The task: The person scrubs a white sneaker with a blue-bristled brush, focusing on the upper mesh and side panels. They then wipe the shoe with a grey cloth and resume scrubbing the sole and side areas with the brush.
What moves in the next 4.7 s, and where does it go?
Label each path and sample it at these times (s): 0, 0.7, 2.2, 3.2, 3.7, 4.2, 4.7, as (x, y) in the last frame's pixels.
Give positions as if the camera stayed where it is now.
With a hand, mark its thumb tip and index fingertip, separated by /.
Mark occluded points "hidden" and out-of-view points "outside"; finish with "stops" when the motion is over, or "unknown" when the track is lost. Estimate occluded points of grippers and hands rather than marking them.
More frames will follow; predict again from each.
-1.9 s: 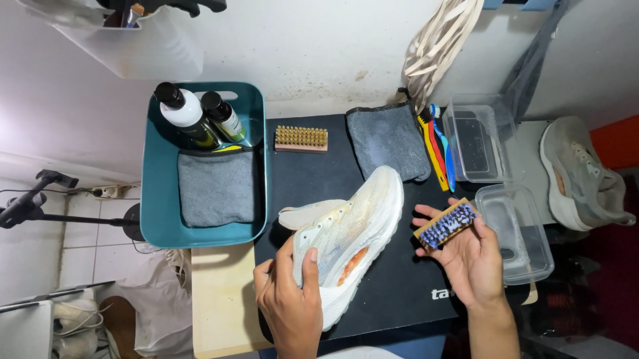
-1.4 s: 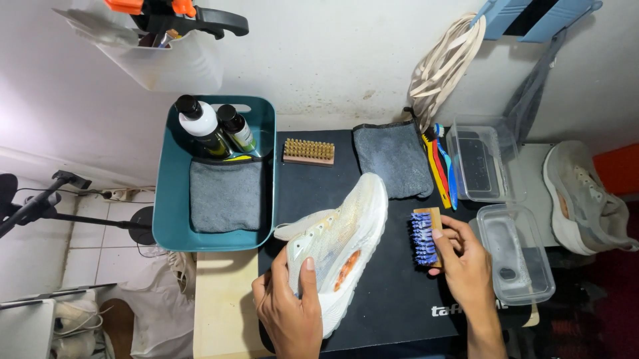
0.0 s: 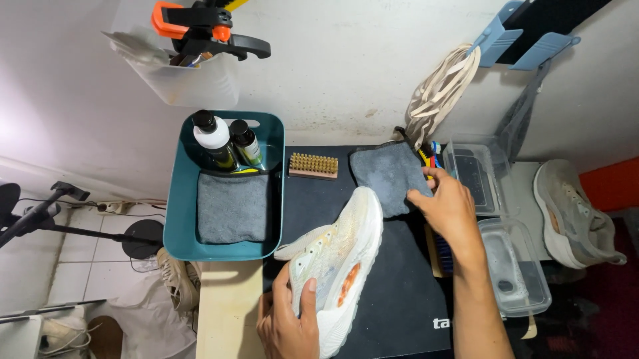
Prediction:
white sneaker with orange sole insert: (336, 267) (333, 279) (348, 254) stops
grey cloth with yellow underside: (388, 177) (360, 199) (393, 180) (421, 219) (381, 208) (380, 215) (378, 231)
left hand: (311, 282)/(292, 264) (313, 288)/(291, 285) (330, 262)/(306, 260) (332, 261)/(310, 266) (328, 260)/(304, 263) (335, 261)/(313, 266) (329, 262)/(310, 266)
right hand: (411, 193)/(425, 171) (391, 220)/(390, 212) (405, 192)/(400, 179) (449, 219)/(439, 204) (392, 237)/(397, 206) (385, 251)/(394, 222) (377, 274)/(382, 246)

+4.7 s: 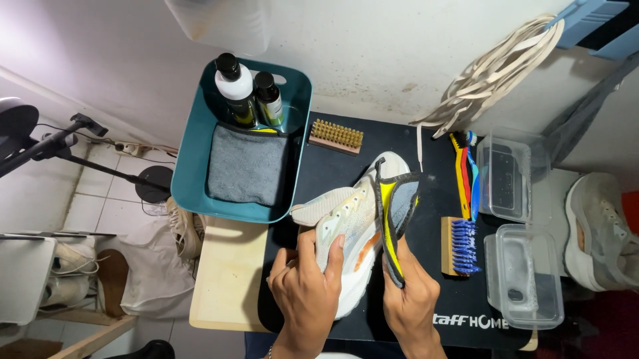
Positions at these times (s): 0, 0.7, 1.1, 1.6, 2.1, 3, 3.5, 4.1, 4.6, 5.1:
white sneaker with orange sole insert: (355, 235) (355, 229) (356, 231) (359, 232) (356, 231) (356, 229) (356, 229) (365, 226) (365, 228) (356, 229)
grey cloth with yellow underside: (396, 214) (377, 264) (446, 230) (403, 183) (397, 205) (417, 249) (401, 229) (385, 243) (379, 249) (469, 240)
right hand: (386, 258)/(396, 231) (383, 301)/(376, 274) (472, 251)/(475, 226) (410, 212)/(419, 180) (391, 253)/(399, 227) (447, 262)/(441, 242) (390, 250)/(420, 217) (384, 275)/(386, 243) (384, 271)/(378, 239) (495, 265)/(524, 251)

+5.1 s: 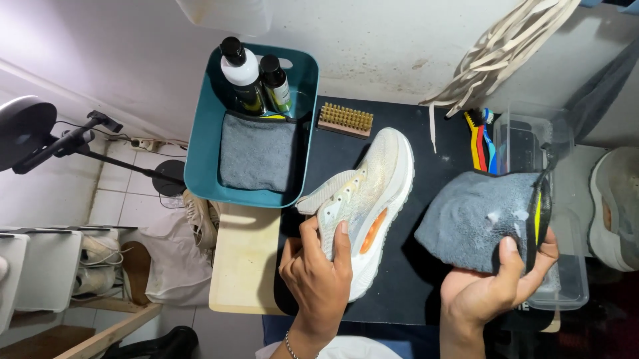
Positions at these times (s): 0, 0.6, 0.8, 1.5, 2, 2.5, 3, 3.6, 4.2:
white sneaker with orange sole insert: (365, 211) (369, 205) (372, 206) (376, 212) (366, 206) (367, 209) (374, 211) (380, 211) (381, 216)
grey cloth with yellow underside: (483, 219) (390, 221) (389, 232) (463, 202) (395, 211) (427, 234) (481, 227) (414, 219) (430, 246)
left hand: (340, 225)/(322, 224) (347, 224)/(325, 223) (352, 224)/(330, 220) (357, 226)/(335, 223) (347, 222)/(330, 219) (343, 223)/(324, 219) (347, 222)/(329, 220) (360, 226)/(339, 222) (357, 227)/(337, 224)
right hand: (511, 244)/(542, 228) (387, 249)/(399, 219) (384, 262)/(389, 228) (460, 220)/(485, 209) (386, 263)/(372, 249) (459, 243)/(458, 225) (497, 251)/(527, 239) (397, 237)/(429, 206) (453, 247)/(471, 209)

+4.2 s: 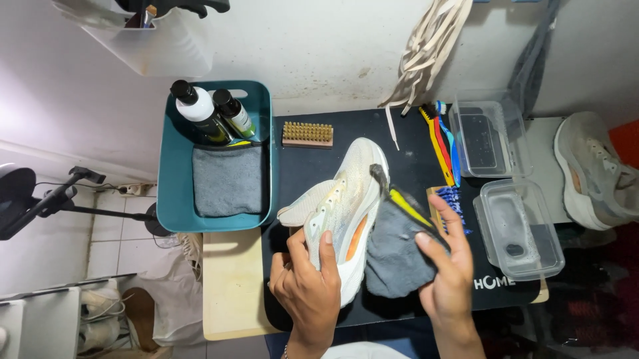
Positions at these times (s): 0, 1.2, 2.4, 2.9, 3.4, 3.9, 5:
white sneaker with orange sole insert: (346, 219) (335, 222) (317, 249) (333, 228) (319, 235) (337, 244) (352, 214)
grey cloth with yellow underside: (399, 239) (406, 251) (355, 204) (342, 251) (435, 194) (384, 142) (384, 142)
left hand: (325, 234)/(307, 234) (314, 245)/(294, 243) (313, 246)/(293, 245) (298, 253)/(286, 245) (292, 248)/(282, 243) (293, 252)/(291, 245) (312, 251)/(294, 215)
right hand: (419, 237)/(432, 197) (442, 237)/(431, 211) (369, 256)/(352, 244) (362, 289)/(345, 280) (483, 199)/(477, 178) (406, 156)/(380, 146) (433, 153)/(414, 162)

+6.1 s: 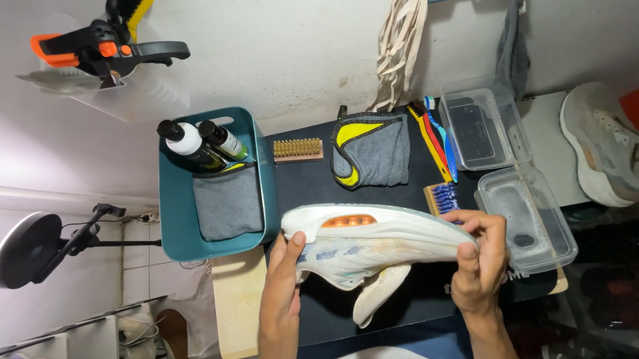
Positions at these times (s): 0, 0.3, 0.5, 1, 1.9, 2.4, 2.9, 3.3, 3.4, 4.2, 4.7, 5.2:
white sneaker with orange sole insert: (371, 242) (373, 243) (367, 235) (373, 234) (362, 254) (365, 254) (362, 251) (360, 252) (358, 252) (365, 252) stops
wooden brush with blue bristles: (442, 202) (442, 202) (442, 202) (442, 202) (442, 202) (445, 209) (448, 211) (476, 226) (535, 230) (521, 211) (529, 209) (524, 211)
left hand: (301, 232)/(301, 214) (329, 200)/(316, 183) (340, 178)/(324, 166) (317, 179)/(313, 175) (323, 275)/(323, 251) (357, 256)/(351, 206) (355, 236)/(371, 190) (357, 235)/(371, 192) (359, 234)/(371, 191) (361, 235)/(377, 194) stops
right hand: (467, 247)/(464, 231) (431, 308)/(439, 293) (402, 310)/(410, 298) (424, 293)/(427, 258) (399, 184)/(386, 188) (438, 204)/(444, 190) (434, 237)/(475, 203) (494, 243)/(541, 224) (567, 234)/(601, 220) (511, 224)/(533, 188) (519, 217)/(546, 184) (515, 219)/(538, 186)

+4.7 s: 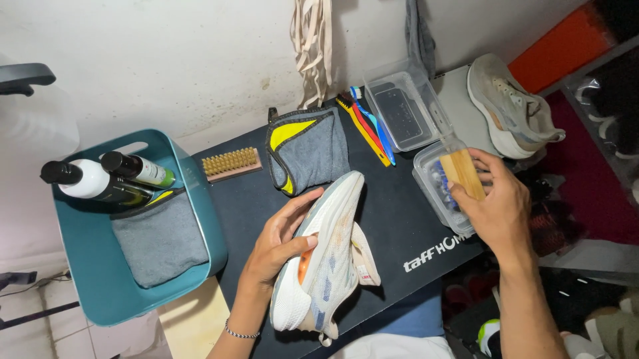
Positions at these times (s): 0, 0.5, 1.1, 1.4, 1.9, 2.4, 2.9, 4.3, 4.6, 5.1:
wooden brush with blue bristles: (460, 177) (456, 180) (452, 186) (458, 185) (488, 179) (473, 186) (478, 179) (352, 201) (330, 229) (352, 196)
left hand: (315, 241)/(322, 194) (315, 241)/(322, 194) (315, 240)/(321, 193) (314, 240)/(321, 193) (315, 239)/(321, 193) (316, 240)/(322, 193) (316, 239)/(323, 193) (323, 251)/(321, 195) (321, 249)/(320, 195) (322, 271)/(317, 193)
right hand: (454, 187)/(469, 152) (451, 189)/(463, 155) (447, 196)/(461, 163) (455, 194)/(468, 163) (480, 183)/(523, 162) (463, 193)/(494, 158) (476, 191)/(511, 157) (319, 233)/(320, 218) (306, 261)/(298, 251) (324, 232)/(323, 216)

